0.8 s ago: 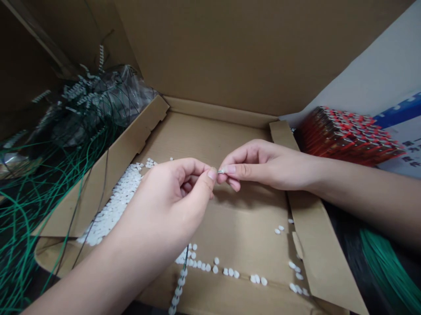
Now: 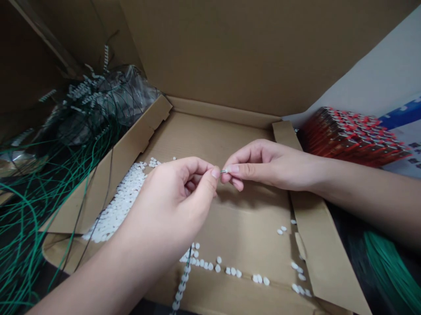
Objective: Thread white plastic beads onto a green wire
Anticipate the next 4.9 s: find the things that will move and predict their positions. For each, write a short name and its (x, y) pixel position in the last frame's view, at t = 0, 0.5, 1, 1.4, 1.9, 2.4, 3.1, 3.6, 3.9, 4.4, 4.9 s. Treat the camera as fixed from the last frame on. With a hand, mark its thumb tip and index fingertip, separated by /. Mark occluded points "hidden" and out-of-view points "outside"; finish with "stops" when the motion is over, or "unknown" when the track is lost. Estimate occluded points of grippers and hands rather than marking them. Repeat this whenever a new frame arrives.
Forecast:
green wire strung with white beads: (184, 276) (181, 289) (185, 295) (184, 299) (183, 301) (183, 298) (182, 306) (185, 308) (185, 306) (197, 283) (205, 298)
left hand: (224, 171)/(228, 180) (222, 172)/(231, 182) (224, 171)/(232, 185) (226, 176)/(232, 187) (233, 177)/(232, 190) (225, 175)/(225, 188) (227, 179)/(227, 193) (229, 175)/(224, 198) (229, 176)/(223, 199) (232, 185)/(224, 194) (233, 180)/(221, 176)
right hand: (226, 175)/(230, 189) (223, 180)/(233, 192) (221, 182)/(231, 191) (220, 186)/(228, 193) (224, 175)/(236, 193) (222, 171)/(230, 183) (222, 177)/(239, 189) (226, 179)/(244, 189) (225, 179)/(243, 188) (229, 185)/(235, 187) (234, 175)/(232, 177)

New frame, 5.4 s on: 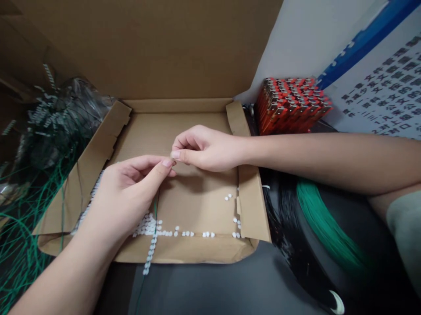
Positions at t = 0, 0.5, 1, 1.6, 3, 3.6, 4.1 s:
green wire strung with white beads: (152, 249) (156, 213) (176, 198) (127, 209) hidden hidden hidden
small white bead: (173, 157) (209, 103) (205, 89) outside hidden hidden hidden
left hand: (176, 160)/(177, 165) (175, 186)/(171, 194) (162, 223)/(161, 237) (116, 304)/(122, 292) (107, 74)/(95, 56) (290, 164)/(267, 166) (296, 159)/(282, 165)
right hand: (170, 157)/(179, 165) (213, 108)/(223, 116) (204, 90)/(209, 105) outside/(149, 36) outside (387, 215)/(387, 239) unknown

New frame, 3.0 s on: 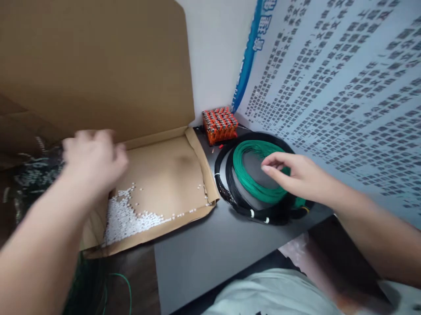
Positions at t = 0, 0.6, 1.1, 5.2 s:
left hand: (122, 147)/(106, 136) (221, 159)/(214, 163) (222, 156)/(219, 161) unknown
right hand: (263, 170)/(263, 172) (248, 169)/(254, 178) (257, 138)/(265, 150) unknown

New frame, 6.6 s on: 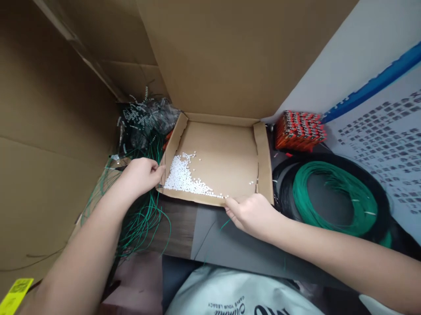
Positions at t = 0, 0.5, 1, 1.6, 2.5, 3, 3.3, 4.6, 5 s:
open cardboard box of beads: (217, 159) (216, 153) (214, 152) (216, 154) (216, 157) (218, 153) (222, 150) (220, 162) (218, 162)
plain green wire: (226, 224) (231, 225) (231, 225) (230, 226) (231, 225) (232, 226) (234, 220) (240, 224) (239, 224)
thin black wire: (207, 234) (211, 233) (211, 233) (211, 232) (212, 232) (214, 233) (214, 228) (224, 237) (223, 236)
left hand: (165, 167)/(155, 179) (160, 159)/(150, 173) (158, 162)/(149, 177) (160, 166)/(150, 180) (157, 168)/(148, 180) (153, 162)/(144, 175) (162, 156)/(152, 167) (140, 189)/(141, 180) (147, 191)/(160, 183)
right hand: (231, 207)/(233, 209) (234, 205)/(237, 209) (234, 206)/(236, 210) (234, 206)/(236, 211) (233, 207)/(236, 212) (235, 207)/(238, 213) (236, 202)/(240, 209) (245, 206)/(252, 215) (246, 204)/(252, 214)

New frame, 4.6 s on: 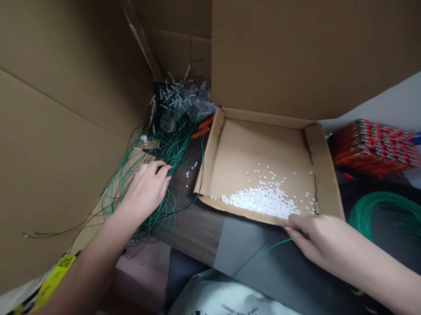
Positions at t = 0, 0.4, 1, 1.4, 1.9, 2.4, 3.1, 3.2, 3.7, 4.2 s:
plain green wire: (278, 244) (279, 245) (281, 245) (279, 246) (278, 252) (279, 248) (275, 247) (278, 250) (282, 260) (336, 257)
thin black wire: (255, 254) (255, 252) (255, 251) (254, 250) (254, 254) (254, 253) (251, 254) (253, 255) (256, 261) (283, 254)
left hand: (169, 177)/(170, 167) (180, 182)/(194, 177) (194, 172)/(192, 160) (192, 161)/(190, 166) (196, 161)/(191, 166) (208, 139)/(196, 152) (264, 144)/(245, 156) (236, 125)/(221, 144) (198, 161)/(196, 162) (237, 156)/(230, 159)
right hand: (290, 226)/(296, 239) (291, 224)/(298, 239) (291, 226)/(295, 236) (290, 227)/(294, 234) (288, 234)/(289, 239) (290, 233)/(288, 240) (286, 233)/(285, 238) (284, 235)/(285, 238) (290, 242)/(289, 242) (349, 218)/(355, 225)

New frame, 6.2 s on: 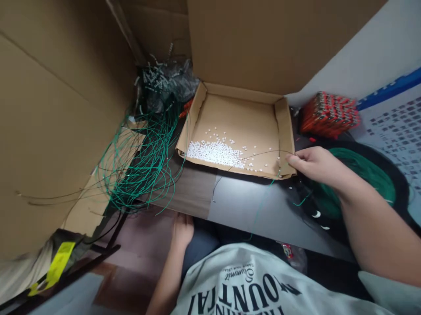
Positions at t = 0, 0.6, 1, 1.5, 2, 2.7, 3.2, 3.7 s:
plain green wire: (266, 192) (271, 192) (269, 192) (263, 193) (266, 192) (281, 194) (241, 200) (227, 199)
thin black wire: (253, 156) (260, 155) (259, 158) (260, 159) (267, 158) (277, 153) (297, 151) (281, 154)
right hand: (285, 157)/(301, 168) (293, 159)/(309, 167) (294, 160)/(309, 171) (295, 161)/(310, 174) (294, 160)/(313, 170) (314, 153)/(330, 170) (305, 177)/(305, 179) (296, 186)/(301, 194)

